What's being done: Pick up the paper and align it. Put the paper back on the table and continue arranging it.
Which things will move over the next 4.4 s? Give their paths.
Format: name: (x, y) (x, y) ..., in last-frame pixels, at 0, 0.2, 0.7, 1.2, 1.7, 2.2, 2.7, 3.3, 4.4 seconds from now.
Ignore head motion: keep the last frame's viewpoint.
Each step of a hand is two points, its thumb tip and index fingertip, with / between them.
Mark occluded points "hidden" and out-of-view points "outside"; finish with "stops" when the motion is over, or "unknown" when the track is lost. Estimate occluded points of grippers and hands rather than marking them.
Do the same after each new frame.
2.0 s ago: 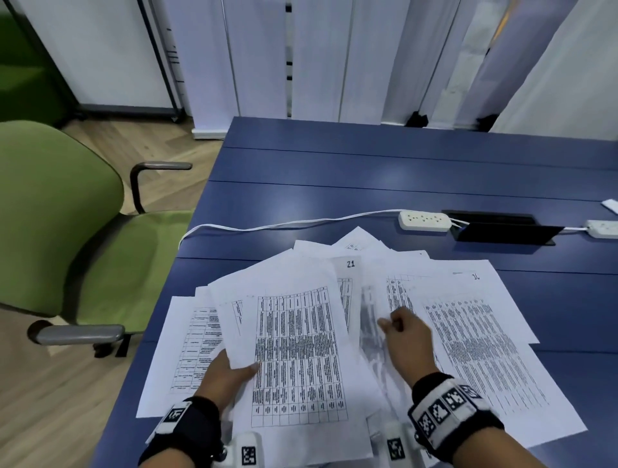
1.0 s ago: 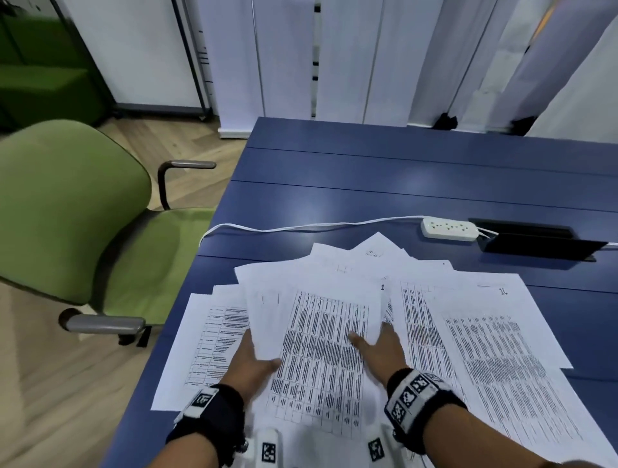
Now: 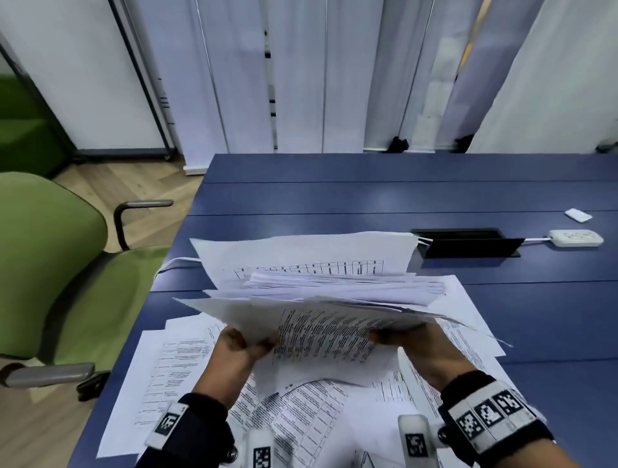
stack of printed papers: (323, 314) (336, 315) (340, 326) (350, 312) (313, 379) (311, 386) (313, 385) (310, 387) (315, 398)
bunch of printed sheets numbered 16: (468, 338) (468, 338) (468, 338) (468, 338) (442, 365) (405, 360) (403, 360) (402, 358) (439, 244)
left hand: (286, 345)/(280, 327) (262, 344)/(260, 338) (320, 355)/(306, 311) (316, 339)/(314, 331) (288, 398)/(275, 384) (290, 403)/(275, 391) (288, 401)/(275, 389) (289, 409)/(277, 391) (292, 395)/(271, 354)
right hand: (370, 340)/(368, 318) (407, 327)/(397, 319) (372, 349)/(370, 314) (379, 303)/(387, 292) (462, 385)/(513, 375) (421, 359)/(454, 354) (418, 351)/(435, 344) (420, 342)/(420, 346) (509, 231)/(521, 235)

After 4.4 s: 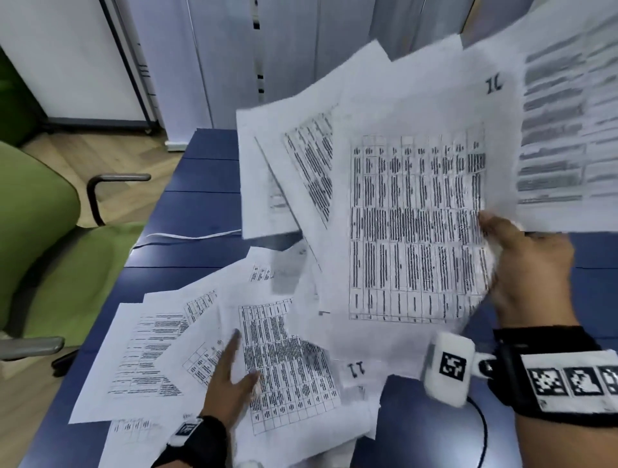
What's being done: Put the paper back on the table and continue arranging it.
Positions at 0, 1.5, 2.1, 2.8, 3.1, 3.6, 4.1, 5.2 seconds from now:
stack of printed papers: (288, 371) (291, 365) (289, 312) (274, 359) (266, 362) (278, 369) (292, 394) (315, 248)
single printed sheet: (195, 362) (195, 362) (203, 362) (303, 236) (316, 339) hidden hidden hidden
left hand: (265, 369)/(246, 330) (273, 378)/(254, 349) (260, 376)/(255, 346) (247, 360)/(243, 347) (216, 334)/(225, 339) (255, 378)/(235, 340) (265, 352)/(233, 343) (268, 290)/(253, 258)
right hand: (479, 212)/(489, 216) (339, 334)/(338, 346) (214, 339)/(196, 332) (372, 213)/(377, 217) (359, 349)/(363, 352) (346, 365)/(366, 359) (348, 349)/(348, 351) (361, 275)/(368, 262)

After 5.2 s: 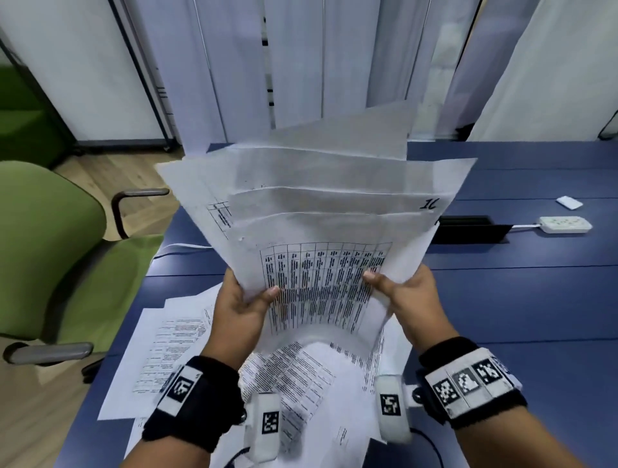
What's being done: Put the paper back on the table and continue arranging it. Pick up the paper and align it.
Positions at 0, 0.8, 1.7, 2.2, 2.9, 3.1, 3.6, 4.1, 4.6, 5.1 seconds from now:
stack of printed papers: (319, 251) (326, 301) (186, 372) (231, 368) (257, 352) (272, 358) (279, 365) (279, 365) (249, 379) (265, 351)
bunch of printed sheets: hidden hidden (288, 371) (328, 358) (361, 333) (366, 332) (372, 327) (432, 218) (298, 314) hidden
left hand: (276, 292)/(261, 262) (296, 294)/(267, 263) (159, 392)/(160, 423) (200, 374)/(173, 395) (230, 363)/(216, 371) (244, 367)/(233, 367) (254, 372)/(241, 362) (258, 372)/(242, 353) (221, 336)/(227, 338) (254, 371)/(242, 354)
right hand: (364, 276)/(371, 263) (359, 313)/(366, 284) (300, 375)/(327, 334) (374, 354)/(379, 358) (393, 362)/(438, 350) (388, 353)/(429, 352) (414, 329)/(419, 329) (488, 221)/(486, 217) (338, 291)/(341, 288) (341, 318)/(375, 310)

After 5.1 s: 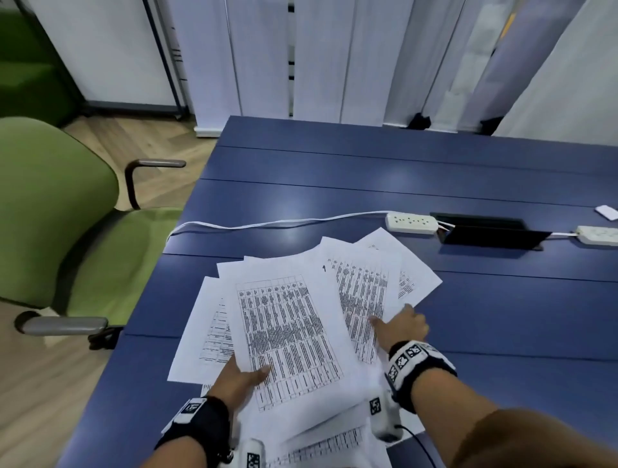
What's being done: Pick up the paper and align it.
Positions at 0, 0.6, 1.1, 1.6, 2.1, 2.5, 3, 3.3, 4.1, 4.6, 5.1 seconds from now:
stack of printed papers: (288, 345) (288, 345) (286, 341) (284, 344) (266, 332) (304, 354) (296, 345) (237, 338) (237, 343) (272, 344) (233, 346)
bunch of printed sheets: (362, 299) (364, 299) (367, 295) (432, 214) (326, 330) (339, 336) hidden hidden hidden hidden hidden
bunch of printed sheets: hidden hidden hidden hidden hidden hidden hidden (314, 322) (314, 322) (314, 322) (333, 342)
bunch of printed sheets: hidden hidden hidden hidden hidden hidden hidden (365, 312) (371, 288) (392, 303) (395, 314)
left hand: (279, 366)/(263, 345) (269, 369)/(260, 350) (268, 367)/(258, 349) (270, 365)/(256, 346) (242, 329)/(250, 331) (253, 336)/(243, 341) (283, 364)/(256, 344) (224, 354)/(208, 350) (211, 369)/(211, 354) (242, 353)/(241, 332) (208, 365)/(199, 360)
right hand: (368, 317)/(404, 311) (368, 299)/(405, 310) (385, 301)/(392, 296) (490, 215)/(488, 205) (371, 326)/(378, 305) (384, 323)/(385, 317) (333, 327)/(338, 305) (366, 309)/(397, 313) (409, 287)/(404, 286) (403, 300)/(426, 302) (353, 334)/(385, 329)

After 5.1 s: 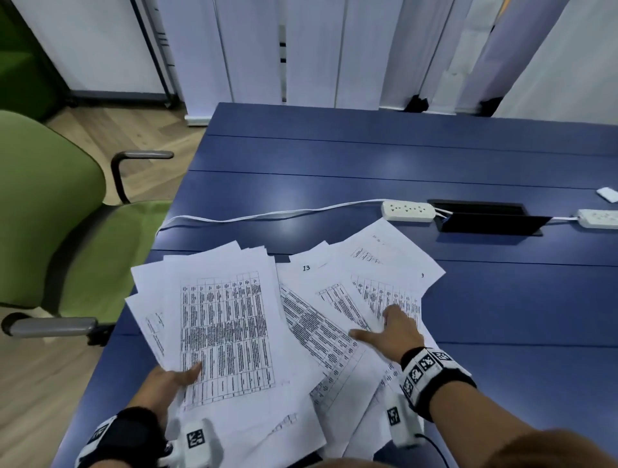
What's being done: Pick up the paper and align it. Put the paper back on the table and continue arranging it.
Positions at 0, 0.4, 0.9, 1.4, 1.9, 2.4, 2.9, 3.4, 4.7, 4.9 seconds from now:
stack of printed papers: (227, 343) (245, 343) (239, 348) (248, 351) (261, 361) (262, 360) (263, 361) (259, 357) (273, 357) (274, 357)
bunch of printed sheets: (323, 343) (331, 324) (306, 298) hidden hidden hidden hidden hidden hidden hidden
bunch of printed sheets: (391, 297) (391, 297) (391, 297) (391, 297) (376, 334) (369, 320) (360, 316) (365, 301) (369, 327) (372, 336)
left hand: (201, 363)/(192, 357) (224, 365)/(216, 356) (224, 356)/(218, 346) (236, 356)/(223, 337) (242, 379)/(222, 351) (241, 379)/(228, 359) (240, 380)/(227, 355) (241, 377)/(229, 357) (235, 368)/(223, 350) (236, 368)/(225, 350)
right hand: (347, 328)/(381, 322) (356, 325)/(363, 314) (360, 279)/(360, 270) (287, 350)/(305, 319) (386, 337)/(421, 336) (368, 319)/(410, 319) (366, 317)/(413, 319) (400, 289)/(400, 289) (397, 321)/(434, 324) (387, 326)/(395, 324)

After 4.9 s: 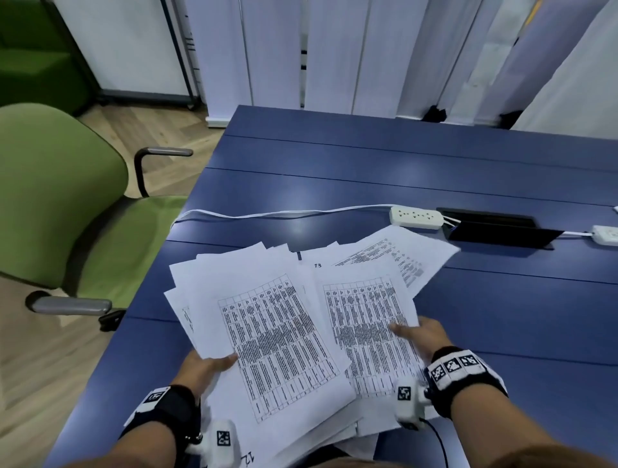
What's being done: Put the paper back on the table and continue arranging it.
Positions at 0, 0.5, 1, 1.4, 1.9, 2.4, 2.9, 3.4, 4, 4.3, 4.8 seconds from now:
stack of printed papers: (275, 349) (285, 347) (246, 349) (260, 351) (269, 353) (248, 346) (251, 350) (274, 336) (232, 338) (248, 335) (294, 344)
bunch of printed sheets: (370, 333) (429, 277) (371, 353) (342, 370) (321, 340) (317, 340) (327, 360) hidden hidden hidden hidden
left hand: (238, 356)/(229, 340) (249, 354)/(242, 338) (233, 316)/(239, 316) (252, 353)/(244, 336) (253, 349)/(244, 334) (248, 352)/(245, 332) (231, 327)/(235, 326) (256, 354)/(242, 333) (203, 358)/(192, 352) (220, 362)/(215, 349) (263, 370)/(261, 357)
right hand: (388, 327)/(396, 326) (448, 273)/(452, 254) (381, 334)/(374, 308) (363, 344)/(368, 322) (359, 308)/(372, 307) (349, 315)/(362, 303) (359, 328)/(360, 317) (305, 333)/(319, 298) (378, 327)/(410, 319) (369, 342)/(365, 338) (362, 332)/(368, 331)

